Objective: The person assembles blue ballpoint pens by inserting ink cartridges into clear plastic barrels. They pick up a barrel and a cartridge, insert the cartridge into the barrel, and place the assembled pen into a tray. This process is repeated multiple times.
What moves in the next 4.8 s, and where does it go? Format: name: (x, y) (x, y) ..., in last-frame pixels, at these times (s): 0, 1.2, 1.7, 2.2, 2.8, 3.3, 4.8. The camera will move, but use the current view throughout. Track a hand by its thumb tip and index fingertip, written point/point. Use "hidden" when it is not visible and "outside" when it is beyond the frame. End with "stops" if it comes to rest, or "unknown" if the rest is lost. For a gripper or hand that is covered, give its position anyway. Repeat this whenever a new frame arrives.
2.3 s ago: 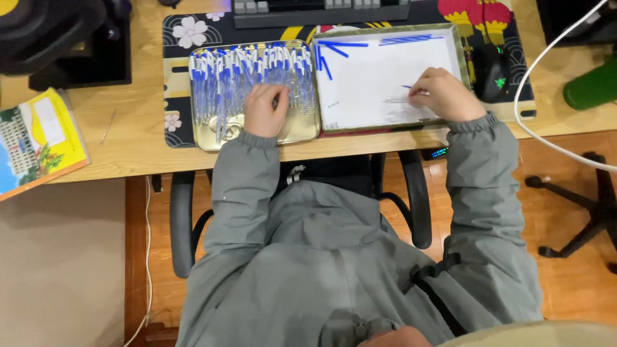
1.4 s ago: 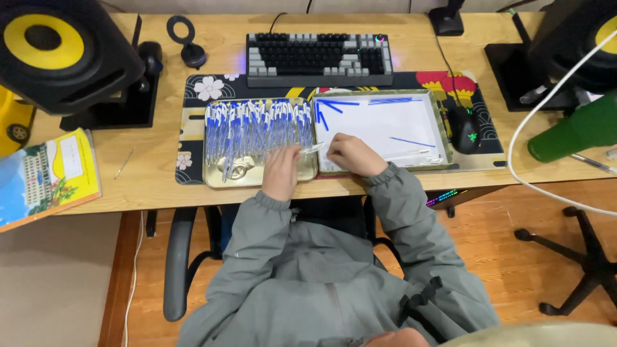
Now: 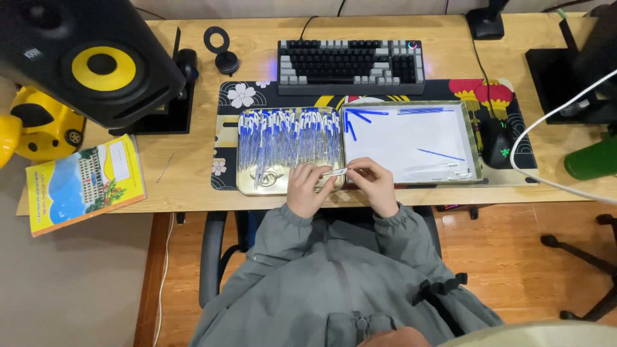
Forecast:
clear pen barrel with white clip: (326, 174) (332, 170) (341, 156) (330, 146) (337, 176) (338, 205) (335, 201)
thin blue ink cartridge: (441, 154) (441, 154) (441, 154) (429, 161) (402, 227) (389, 289) hidden
left hand: (334, 178)/(331, 171) (339, 172)/(338, 165) (341, 158)/(346, 152) (322, 137)/(323, 128) (338, 175)/(348, 162) (357, 200)/(363, 196) (350, 193)/(355, 190)
right hand: (346, 172)/(349, 168) (435, 147)/(438, 146) (426, 145)/(429, 141) (428, 149)/(428, 144) (390, 162)/(384, 158) (376, 194)/(372, 188) (373, 141)/(371, 140)

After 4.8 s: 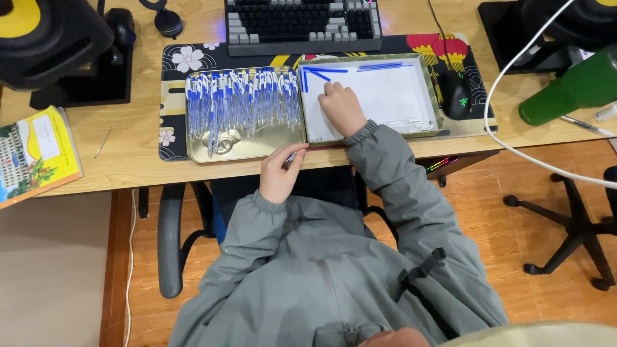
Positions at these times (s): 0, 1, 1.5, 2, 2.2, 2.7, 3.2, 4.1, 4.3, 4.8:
clear pen barrel with white clip: (288, 161) (285, 167) (279, 171) (282, 173) (280, 174) (275, 172) (289, 172) (294, 172) (293, 175) (295, 188)
blue pen plunger: hidden (316, 149) (317, 155) (319, 157) (319, 156) (313, 156) (316, 162) (312, 159) (314, 163) (314, 179)
left hand: (303, 151)/(308, 147) (300, 158)/(299, 153) (309, 163)/(308, 158) (309, 165)/(309, 158) (311, 164)/(309, 160) (309, 162)/(310, 157) (313, 165)/(316, 156) (312, 164)/(313, 154) (314, 167)/(316, 157) (315, 183)/(314, 172)
right hand: (329, 103)/(327, 102) (303, 152)/(302, 151) (311, 155)/(308, 155) (314, 157)/(312, 157) (313, 157)/(310, 154) (320, 148)/(318, 147) (320, 159)/(319, 159) (319, 157)/(320, 153) (317, 163)/(319, 159) (319, 175)/(316, 172)

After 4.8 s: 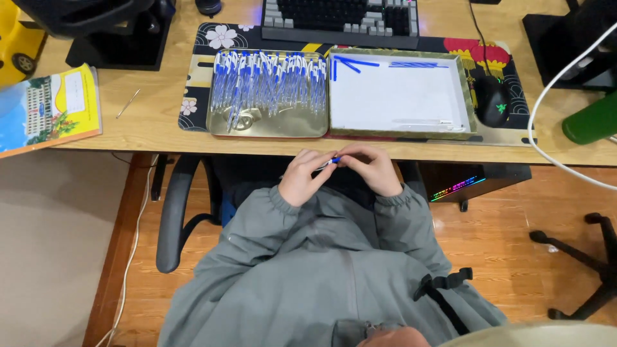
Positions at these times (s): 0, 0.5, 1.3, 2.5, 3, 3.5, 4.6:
clear pen barrel with white clip: (312, 169) (321, 127) (239, 74) hidden hidden hidden hidden
blue pen plunger: (335, 160) (332, 118) hidden hidden hidden hidden hidden
clear pen barrel with white clip: (422, 120) (422, 120) hidden (336, 127) (342, 130) (346, 117) (352, 93)
left hand: (334, 166)/(335, 154) (333, 127)/(336, 113) (254, 70)/(245, 51) (332, 135)/(336, 113) (260, 111)/(255, 81) (292, 149)/(292, 113) (334, 159)/(343, 147)
right hand: (340, 158)/(337, 154) (338, 116)/(339, 117) (358, 113)/(354, 118) (337, 127)/(334, 125) (340, 125)/(332, 123) (350, 117)/(340, 108) (359, 96)/(348, 84)

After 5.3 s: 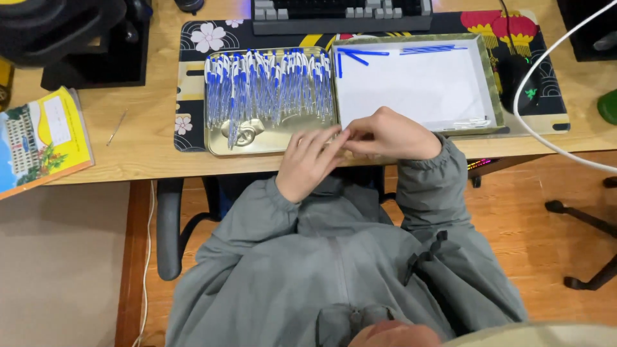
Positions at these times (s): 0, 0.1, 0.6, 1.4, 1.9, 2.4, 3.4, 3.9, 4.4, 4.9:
clear pen barrel with white clip: (345, 142) (343, 143) (325, 101) (327, 106) (329, 106) (323, 109) (320, 118) (313, 115) (312, 113) (316, 122)
tiny metal spring: hidden hidden hidden hidden hidden hidden hidden hidden (350, 104) (343, 114)
left hand: (345, 153)/(349, 132) (336, 144)/(346, 126) (310, 113)/(322, 94) (319, 115)/(328, 102) (318, 115)/(327, 102) (317, 118)/(324, 105) (322, 121)/(321, 115) (317, 117)/(316, 113) (322, 117)/(320, 100) (327, 123)/(326, 111)
right hand: (345, 143)/(344, 141) (345, 139)/(338, 138) (344, 122)/(343, 117) (348, 135)/(345, 128) (340, 128)/(343, 122) (344, 123)/(342, 119) (331, 122)/(320, 97) (333, 117)/(322, 97) (357, 105)/(349, 98) (341, 114)/(339, 108)

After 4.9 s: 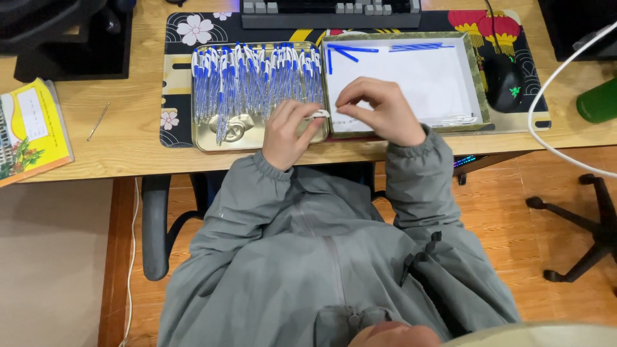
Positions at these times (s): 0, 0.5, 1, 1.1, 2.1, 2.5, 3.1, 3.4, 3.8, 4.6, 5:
clear pen barrel with white clip: (310, 117) (305, 114) (306, 112) (305, 112) (301, 115) (301, 131) (296, 134) (296, 133) (294, 128) (293, 122) (295, 120)
thin blue ink cartridge: (420, 48) (420, 48) (420, 48) (420, 48) (409, 47) (348, 101) (330, 107) (345, 99) (333, 105) (315, 112) hidden
tiny metal spring: (337, 109) (323, 112) hidden hidden hidden hidden hidden hidden hidden hidden hidden
left hand: (321, 119)/(321, 106) (319, 115)/(316, 105) (320, 113)/(317, 104) (319, 114)/(316, 104) (319, 119)/(312, 107) (319, 129)/(313, 125) (318, 122)/(320, 115) (315, 122)/(317, 115) (310, 121)/(312, 110) (308, 117)/(311, 108) (311, 114)/(314, 106)
right hand: (336, 109)/(333, 103) (320, 111)/(320, 110) (325, 110)/(323, 107) (323, 112)/(321, 108) (424, 34)/(424, 31) (368, 86)/(366, 80) (353, 94)/(356, 77) (346, 87)/(339, 78) (316, 111)/(310, 108) (316, 118)/(309, 92) (405, 109)/(405, 105)

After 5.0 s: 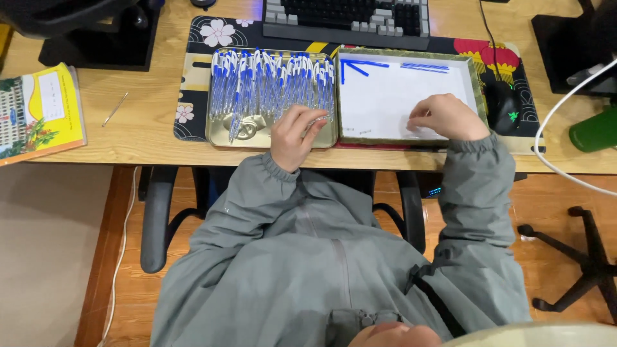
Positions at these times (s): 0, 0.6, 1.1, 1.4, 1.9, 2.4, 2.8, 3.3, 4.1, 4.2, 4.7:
clear pen barrel with white clip: (308, 123) (312, 124) (309, 116) (321, 83) (316, 72) (316, 76) (319, 82) (318, 82) (317, 77) (317, 78) (324, 83)
blue pen plunger: (358, 69) (358, 69) (358, 69) (358, 69) (358, 69) (363, 54) (353, 81) (356, 78) (350, 72) (349, 72) (347, 79)
left hand: (324, 119)/(328, 112) (325, 120)/(329, 112) (325, 116)/(329, 102) (334, 82)/(342, 71) (325, 74)/(328, 64) (332, 75)/(330, 73) (337, 78)/(341, 73) (340, 80)/(342, 75) (337, 75)/(339, 72) (337, 76)/(339, 72) (338, 84)/(345, 71)
right hand: (410, 124)/(410, 121) (421, 135)/(421, 130) (429, 139)/(426, 131) (428, 140)/(425, 132) (383, 79)/(380, 78) (372, 68)/(362, 54) (345, 85)/(349, 76) (348, 80)/(347, 75) (360, 70)/(357, 67) (360, 71)/(357, 66) (350, 77)/(347, 74)

